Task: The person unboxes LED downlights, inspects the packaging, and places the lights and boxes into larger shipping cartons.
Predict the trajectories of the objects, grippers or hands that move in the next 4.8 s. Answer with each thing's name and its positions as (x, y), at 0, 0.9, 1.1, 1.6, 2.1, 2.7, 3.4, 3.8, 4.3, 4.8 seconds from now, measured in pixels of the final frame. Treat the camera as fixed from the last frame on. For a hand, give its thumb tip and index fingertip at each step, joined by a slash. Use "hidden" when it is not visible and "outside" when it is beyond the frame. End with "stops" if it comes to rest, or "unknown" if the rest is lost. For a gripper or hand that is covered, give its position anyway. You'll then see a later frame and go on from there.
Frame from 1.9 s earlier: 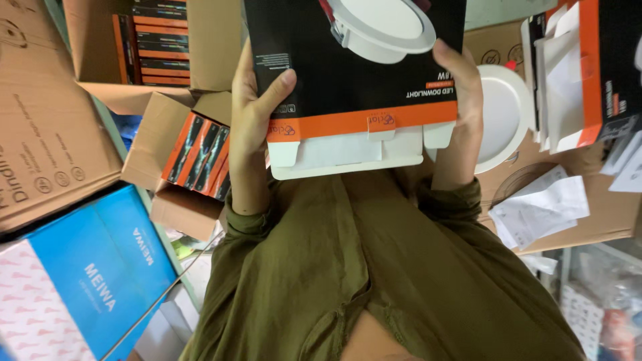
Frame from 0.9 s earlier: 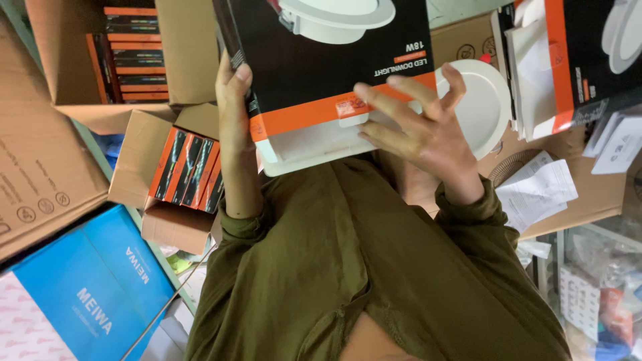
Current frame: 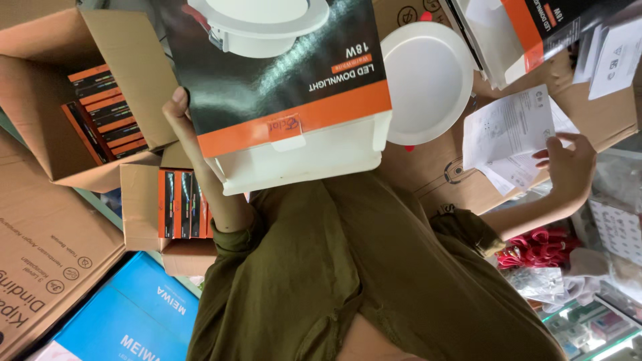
black and orange LED downlight box: (281, 70) (291, 75) (296, 62) (320, 57) (267, 125) (292, 135) (292, 142) (301, 128) (307, 127) (293, 126)
left hand: (176, 90)/(200, 75) (242, 132)/(222, 107) (252, 123)/(196, 67) (270, 113)/(214, 72) (231, 168)/(164, 138) (241, 175)/(189, 126) (201, 136)/(205, 132) (218, 177)/(240, 145) (268, 218)/(255, 185) (240, 192)/(187, 153)
right hand: (554, 139)/(560, 135) (362, 72)/(367, 38) (364, 82)/(372, 53) (383, 66)/(422, 15) (336, 127)/(352, 73) (344, 138)/(355, 162) (369, 158)/(373, 159) (377, 132)/(417, 112) (387, 125)/(408, 97) (362, 133)/(416, 86)

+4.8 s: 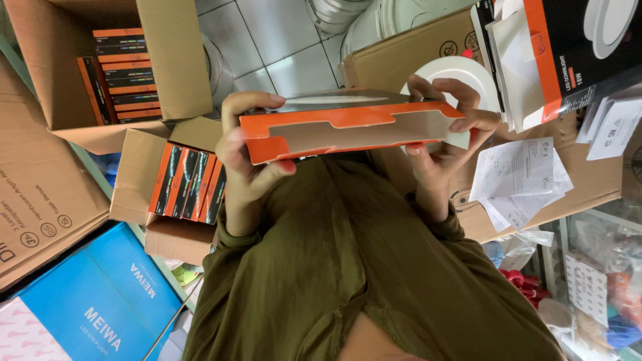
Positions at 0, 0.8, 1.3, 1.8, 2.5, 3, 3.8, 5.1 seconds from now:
black and orange LED downlight box: (351, 122) (339, 123) (344, 127) (342, 132) (347, 124) (354, 129) (343, 118) (338, 121)
left hand: (290, 172)/(249, 123) (285, 167)/(277, 153) (319, 211)/(316, 193) (314, 219)/(317, 199) (338, 191)/(313, 175) (282, 211)/(279, 181) (299, 160)/(289, 154) (283, 171)/(287, 158)
right hand: (407, 144)/(460, 114) (468, 148)/(437, 139) (453, 130)/(448, 126) (454, 166)/(426, 160) (475, 141)/(434, 153) (491, 151)/(457, 155) (447, 135)/(424, 137) (423, 137)/(438, 121)

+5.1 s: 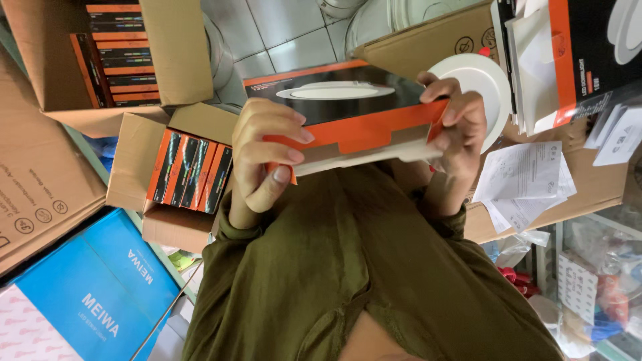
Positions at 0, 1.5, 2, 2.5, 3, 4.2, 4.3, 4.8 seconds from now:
black and orange LED downlight box: (346, 115) (335, 91) (337, 95) (338, 93) (332, 92) (321, 102) (304, 107) (274, 103)
left hand: (287, 167)/(293, 153) (301, 124)/(287, 129) (294, 128)/(284, 113) (327, 132)/(293, 83) (320, 137)/(303, 103) (271, 101)/(242, 65) (267, 109)/(248, 73) (284, 133)/(273, 90)
right hand: (433, 135)/(450, 120) (406, 111)/(426, 97) (397, 102)/(420, 95) (390, 117)/(410, 101) (373, 122)/(391, 104) (365, 124)/(399, 75) (358, 126)/(373, 79) (359, 113)/(361, 81)

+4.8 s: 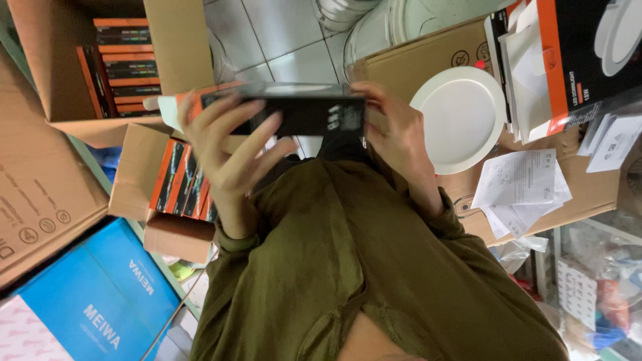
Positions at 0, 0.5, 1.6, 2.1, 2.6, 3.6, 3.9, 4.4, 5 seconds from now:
black and orange LED downlight box: (276, 110) (375, 162) (374, 164) (379, 167) (363, 132) (384, 159) (391, 183) (335, 201) (356, 133)
round white LED downlight: (457, 120) (457, 120) (457, 120) (457, 120) (457, 120) (457, 120) (457, 120) (457, 120) (511, 164)
white printed instruction sheet: (515, 178) (515, 178) (575, 185) (628, 196) (600, 235) hidden hidden hidden hidden
left hand: (285, 140)/(275, 98) (287, 148)/(283, 116) (330, 138)/(332, 108) (311, 141)/(310, 107) (300, 135)/(275, 120) (313, 180)/(282, 162) (291, 187)/(276, 176) (237, 195)/(232, 181) (288, 154)/(261, 141)
right hand: (359, 120)/(361, 89) (384, 123)/(384, 99) (472, 189)/(503, 174) (560, 227)/(564, 208) outside (522, 233)/(547, 181) (553, 233)/(600, 178) (482, 108)/(515, 47) (530, 202)/(536, 171)

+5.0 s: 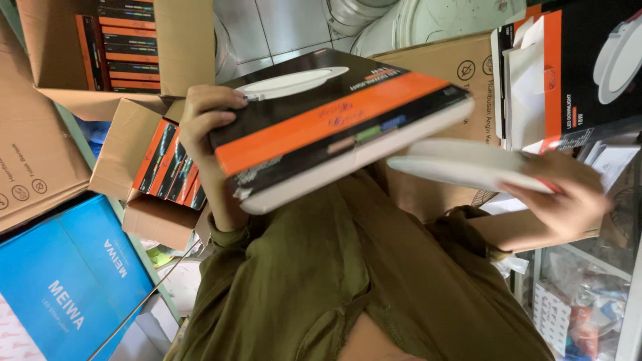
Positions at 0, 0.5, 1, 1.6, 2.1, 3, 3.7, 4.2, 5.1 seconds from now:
black and orange LED downlight box: (326, 120) (322, 116) (312, 108) (329, 122) (327, 140) (350, 130) (356, 119) (344, 115) (346, 157)
round white LED downlight: (471, 168) (461, 187) (438, 161) (420, 169) (484, 247) (456, 161) (458, 140) stops
left hand: (256, 132)/(230, 116) (286, 130)/(259, 101) (286, 140)/(256, 98) (281, 138)/(268, 112) (258, 139)/(247, 135) (254, 117)/(236, 108) (302, 121)/(276, 98) (298, 128)/(280, 111) (294, 133)/(287, 101)
right hand: (487, 209)/(494, 179) (518, 234)/(560, 223) (500, 228)/(527, 219) (464, 224)/(471, 221) (518, 258)/(536, 254) (486, 139)/(511, 120) (438, 167)/(427, 150) (394, 123)/(391, 102) (395, 106)/(392, 99)

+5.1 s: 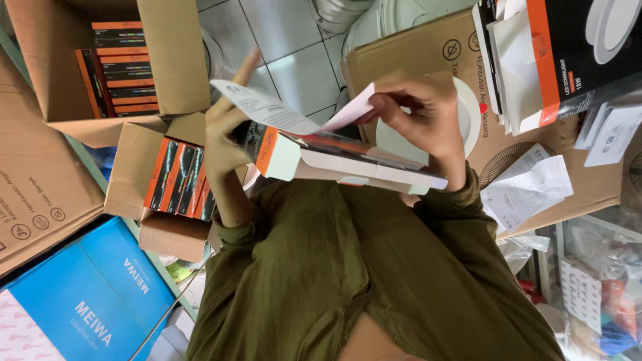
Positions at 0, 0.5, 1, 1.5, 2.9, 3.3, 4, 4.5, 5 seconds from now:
black and orange LED downlight box: (336, 155) (320, 128) (308, 75) (313, 111) (330, 149) (305, 133) (312, 131) (313, 127) (316, 119)
round white LED downlight: (426, 125) (430, 129) (445, 141) (424, 110) hidden hidden hidden hidden hidden
white printed instruction sheet: (296, 110) (262, 102) (214, 46) (245, 71) (319, 108) (516, 156) (458, 191) (434, 166) (357, 163)
left hand: (281, 138)/(270, 107) (261, 125)/(239, 106) (276, 113)/(231, 71) (281, 136)/(249, 92) (291, 146)/(274, 116) (276, 147)/(247, 103) (259, 119)/(236, 102) (261, 139)/(228, 96) (279, 138)/(245, 100)
right hand: (377, 99)/(373, 92) (442, 130)/(478, 91) (471, 148)/(491, 127) (475, 140)/(527, 122) (357, 107)/(363, 65) (559, 143)/(599, 143) (487, 214)/(495, 180) (473, 168)/(476, 160) (372, 164)/(365, 147)

